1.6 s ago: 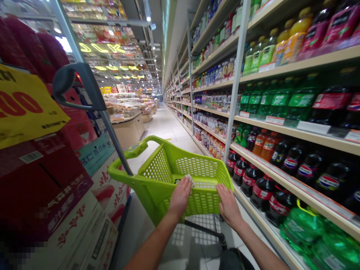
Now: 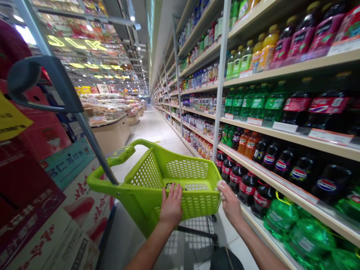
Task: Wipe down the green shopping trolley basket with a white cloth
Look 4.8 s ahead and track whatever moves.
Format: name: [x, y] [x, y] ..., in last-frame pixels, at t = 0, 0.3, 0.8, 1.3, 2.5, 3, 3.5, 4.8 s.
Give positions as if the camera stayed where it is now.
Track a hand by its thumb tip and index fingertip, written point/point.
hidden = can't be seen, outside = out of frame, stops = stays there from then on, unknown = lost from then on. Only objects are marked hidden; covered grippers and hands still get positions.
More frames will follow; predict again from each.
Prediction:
green shopping trolley: [160, 184] [161, 184] [167, 186] [166, 191] [167, 189] [166, 188] [165, 184] [166, 184]
white cloth: [220, 186] [214, 186] [212, 186] [157, 186] [144, 221] [156, 203] [173, 188] [203, 197]
left hand: [181, 206]/[182, 187] [171, 205]/[172, 185] [154, 200]/[155, 183] [133, 197]/[140, 184] [100, 206]/[114, 183] [132, 204]/[139, 186] [154, 200]/[157, 183] [186, 209]/[189, 191]
right hand: [222, 199]/[212, 187] [218, 199]/[209, 185] [216, 198]/[207, 186] [166, 195]/[151, 184] [144, 224]/[137, 223] [159, 213]/[151, 209] [177, 203]/[169, 198] [213, 215]/[201, 203]

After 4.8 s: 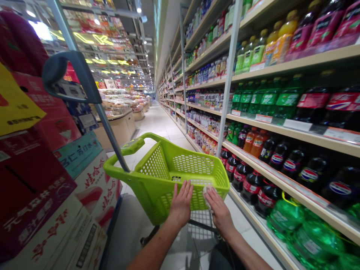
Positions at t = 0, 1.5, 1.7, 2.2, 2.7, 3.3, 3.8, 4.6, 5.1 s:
white cloth: [206, 193] [208, 191] [198, 207] [180, 198] [156, 188] [138, 201] [152, 178] [193, 185] [223, 185]
left hand: [189, 204]/[193, 186] [194, 215]/[199, 201] [184, 218]/[191, 203] [161, 219]/[167, 200] [141, 221]/[146, 200] [119, 228]/[122, 204] [126, 200]/[130, 180] [153, 196]/[154, 176] [156, 197]/[156, 176]
right hand: [216, 211]/[205, 199] [217, 210]/[205, 198] [205, 212]/[194, 205] [185, 209]/[176, 203] [163, 206]/[154, 201] [133, 210]/[129, 207] [160, 186]/[152, 178] [195, 195]/[185, 184] [223, 195]/[215, 183]

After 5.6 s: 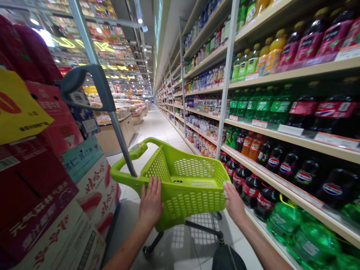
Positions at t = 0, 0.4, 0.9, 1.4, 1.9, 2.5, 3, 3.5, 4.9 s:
green shopping trolley: [173, 182] [173, 183] [174, 183] [179, 181] [180, 179] [182, 180] stops
white cloth: [226, 187] [229, 188] [216, 183] [185, 181] [150, 183] [169, 177] [171, 176] [151, 166] [195, 173]
left hand: [160, 199]/[159, 180] [163, 200]/[161, 180] [168, 201]/[167, 181] [170, 199]/[169, 181] [147, 189]/[147, 173] [143, 188]/[146, 174] [145, 185]/[146, 174] [145, 184]/[144, 174] [148, 185]/[145, 176]
right hand: [227, 197]/[218, 184] [229, 198]/[222, 185] [220, 191]/[213, 180] [189, 186]/[185, 182] [158, 188]/[150, 177] [176, 186]/[167, 175] [176, 180]/[166, 170] [155, 170]/[142, 169] [194, 181]/[185, 173]

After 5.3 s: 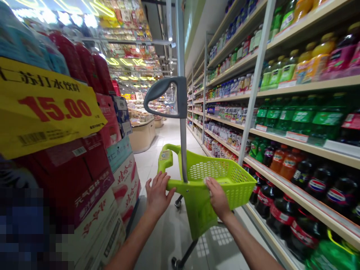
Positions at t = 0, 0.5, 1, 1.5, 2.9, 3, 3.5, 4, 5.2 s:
green shopping trolley: [204, 185] [202, 184] [201, 183] [198, 181] [200, 207] [200, 211] [197, 225] [189, 221] [191, 227]
white cloth: [207, 181] [211, 181] [202, 181] [200, 185] [220, 187] [250, 191] [214, 196] [187, 192] [201, 200]
left hand: [172, 186]/[170, 177] [173, 187]/[171, 178] [176, 188]/[174, 179] [185, 193]/[183, 180] [196, 209]/[196, 189] [197, 213]/[198, 191] [189, 218]/[189, 193] [187, 207]/[192, 191] [188, 212]/[197, 198]
right hand: [210, 192]/[201, 180] [211, 191]/[203, 177] [208, 192]/[202, 177] [204, 197]/[199, 182] [231, 202]/[219, 186] [245, 202]/[235, 184] [220, 198]/[216, 179] [220, 199]/[216, 182] [225, 212]/[219, 194]

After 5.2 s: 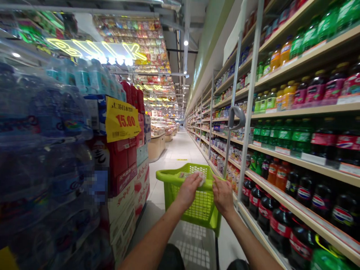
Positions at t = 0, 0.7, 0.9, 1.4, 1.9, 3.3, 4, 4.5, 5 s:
green shopping trolley: [192, 194] [194, 193] [198, 195] [200, 198] [196, 195] [203, 193] [201, 193] stops
white cloth: [200, 178] [168, 172] [174, 174] [175, 174] [179, 173] [188, 175] [175, 173] [185, 174] [201, 178]
left hand: [191, 184]/[197, 177] [164, 177]/[170, 171] [168, 179]/[175, 173] [173, 181]/[178, 173] [181, 180]/[187, 173] [186, 186]/[193, 177] [176, 185]/[184, 176] [184, 185]/[192, 176] [194, 188]/[203, 180]
right hand: [214, 185]/[211, 176] [217, 185]/[213, 184] [223, 186]/[219, 185] [227, 189]/[224, 188] [221, 189]/[217, 181] [225, 190]/[222, 179] stops

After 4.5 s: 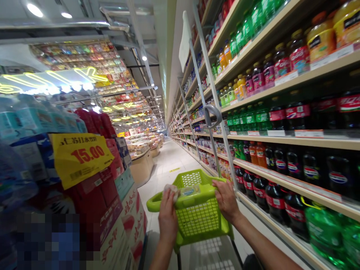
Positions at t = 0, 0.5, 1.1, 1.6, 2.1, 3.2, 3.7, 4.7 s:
white cloth: [171, 191] [189, 189] [187, 184] [202, 181] [222, 176] [206, 182] [206, 180] [198, 183]
left hand: [174, 204]/[179, 191] [184, 203]/[192, 191] [181, 210]/[178, 189] [181, 209]/[176, 192] [179, 209]/[177, 192] stops
right hand: [216, 191]/[211, 182] [216, 192]/[211, 182] [183, 204]/[178, 190] [206, 198]/[198, 190] [229, 184]/[219, 177] [213, 190]/[205, 187] [211, 191]/[203, 186] [205, 192]/[195, 186]

